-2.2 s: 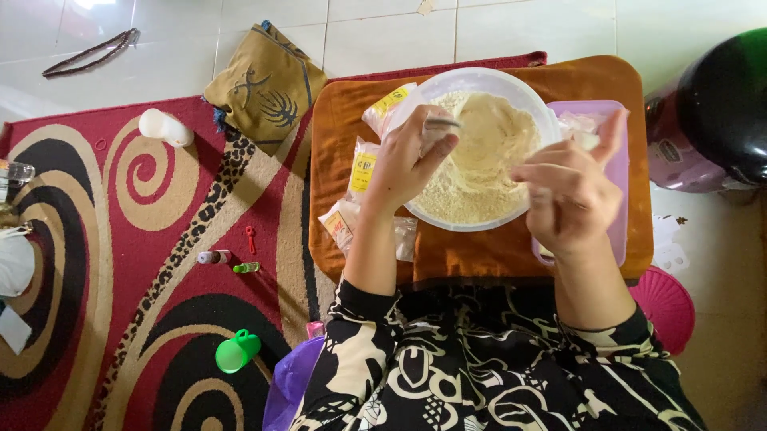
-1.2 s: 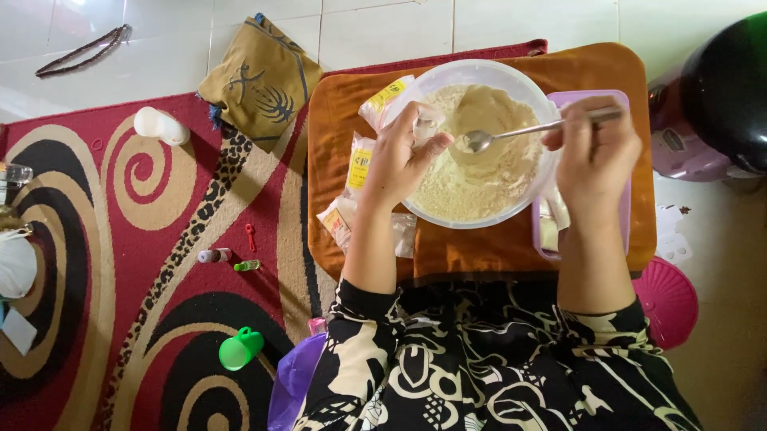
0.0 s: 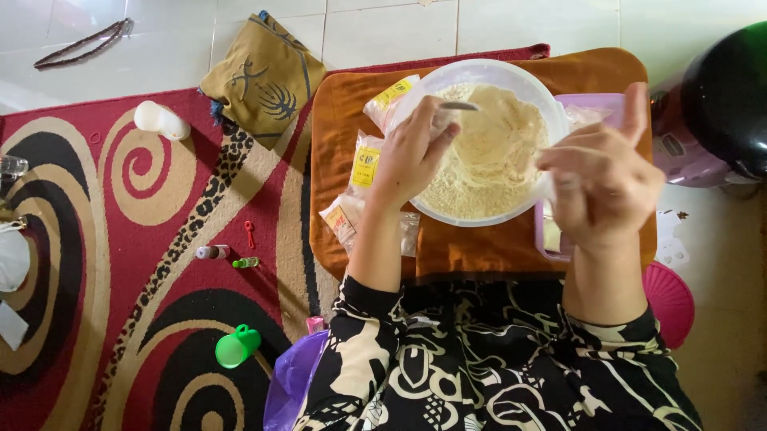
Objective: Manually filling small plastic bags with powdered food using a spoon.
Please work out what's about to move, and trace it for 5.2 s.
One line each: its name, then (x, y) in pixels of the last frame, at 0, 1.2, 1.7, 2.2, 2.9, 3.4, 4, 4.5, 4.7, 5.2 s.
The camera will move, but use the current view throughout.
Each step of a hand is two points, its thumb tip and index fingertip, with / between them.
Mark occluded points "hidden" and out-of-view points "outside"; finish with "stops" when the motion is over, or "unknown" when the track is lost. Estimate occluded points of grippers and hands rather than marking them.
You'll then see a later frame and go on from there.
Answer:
long metal spoon: (509, 141) (601, 102) (524, 118) (492, 153) (524, 146) (597, 116) (504, 130) (487, 155) (542, 123) (541, 143)
left hand: (455, 126)/(445, 119) (474, 147)/(441, 131) (476, 145)/(441, 134) (465, 133)/(445, 121) (462, 137)/(439, 118) (466, 136)/(451, 113) (474, 145)/(448, 128) (458, 124)/(447, 113) (453, 127)/(437, 112) (458, 133)/(441, 124)
right hand: (564, 163)/(544, 175) (667, 78)/(643, 91) (567, 97)/(542, 104) (517, 173)/(502, 175) (546, 124)/(537, 143) (648, 96)/(628, 103) (552, 120)/(592, 80) (515, 173)/(499, 189) (614, 141)/(585, 151) (580, 124)/(560, 131)

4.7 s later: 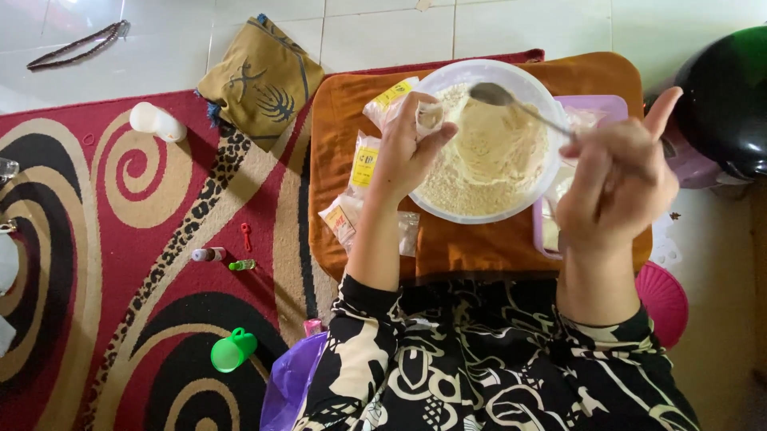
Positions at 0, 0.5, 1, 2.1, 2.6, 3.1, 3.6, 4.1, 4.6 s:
long metal spoon: (543, 120) (540, 141) (604, 106) (485, 148) (513, 133) hidden hidden hidden (515, 111)
small clear zip bag with powder: (428, 120) (432, 122) (451, 120) (427, 118) (424, 118) (434, 122) (460, 123) (468, 141) (466, 148)
left hand: (454, 125)/(439, 110) (460, 130)/(442, 122) (473, 136)/(447, 118) (458, 124)/(443, 114) (461, 134)/(430, 114) (457, 138)/(436, 107) (467, 158)/(450, 109) (458, 133)/(457, 133) (446, 132)/(450, 136)
right hand: (613, 136)/(586, 146) (578, 123)/(559, 130) (668, 84)/(650, 96) (504, 168)/(494, 182) (512, 125)/(512, 127) (448, 133)/(460, 123) (485, 114)/(487, 124) (490, 122)/(490, 134) (489, 133)/(489, 142)

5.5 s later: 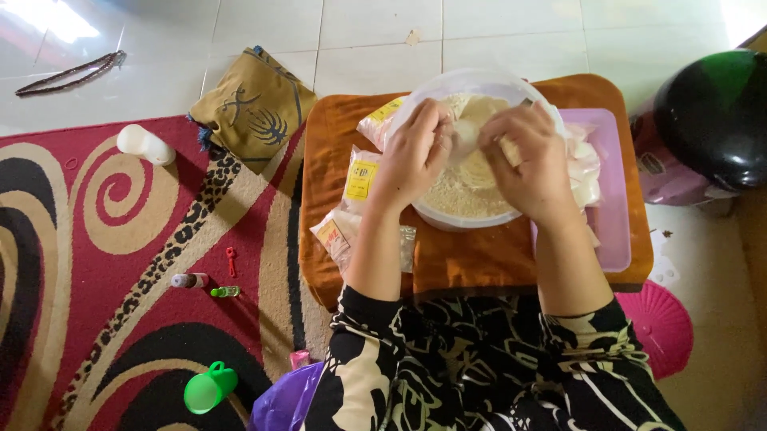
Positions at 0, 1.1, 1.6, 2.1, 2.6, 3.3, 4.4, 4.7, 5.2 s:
small clear zip bag with powder: (465, 138) (466, 146) (468, 143) (467, 144) (465, 148) (467, 148) (567, 139) (610, 146) (575, 163)
left hand: (446, 134)/(447, 135) (446, 131)/(449, 131) (454, 131)/(448, 124) (452, 133)/(435, 133) (456, 137)/(435, 132) (458, 143)/(438, 140) (463, 139)/(442, 132) stops
right hand: (481, 136)/(485, 147) (487, 137)/(502, 127) (490, 136)/(503, 120) (489, 128)/(504, 113) (482, 139)/(493, 118) (481, 139)/(493, 133) (606, 125)/(607, 120) (645, 146)/(637, 144) (608, 173)/(589, 152)

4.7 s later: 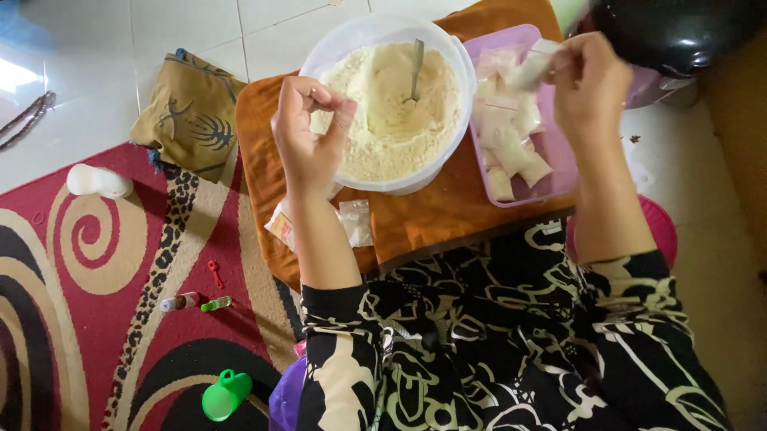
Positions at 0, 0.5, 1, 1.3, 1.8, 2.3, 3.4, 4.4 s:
small clear zip bag with powder: (533, 66) (505, 93) hidden hidden hidden hidden hidden hidden
small empty clear zip bag: hidden hidden hidden (341, 228) (316, 206) (342, 137) (372, 117) (377, 85)
left hand: (350, 98)/(331, 103) (349, 100)/(331, 106) (295, 121)/(268, 110) (304, 192)/(302, 186) (310, 199)/(306, 188) (340, 94)/(315, 101) (363, 97)/(367, 97) (356, 97)/(341, 57)
right hand: (570, 56)/(560, 56) (541, 95)/(516, 77) (366, 130)/(364, 114) (363, 128)/(367, 123) (365, 130)/(370, 126) (382, 94)/(390, 92) (389, 102)/(385, 102) (405, 73)/(418, 92)

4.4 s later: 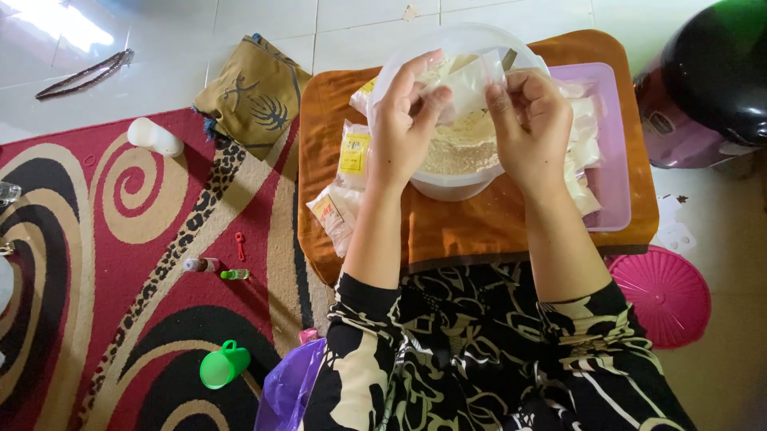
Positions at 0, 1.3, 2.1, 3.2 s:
small empty clear zip bag: (469, 86) (453, 98) (451, 101) (421, 79)
left hand: (447, 93)/(437, 56) (478, 131)/(469, 63) (476, 128)/(457, 103) (447, 87)/(429, 85)
right hand: (493, 83)/(500, 103) (483, 95)/(465, 104) (462, 102)/(470, 137) (510, 38)/(506, 58)

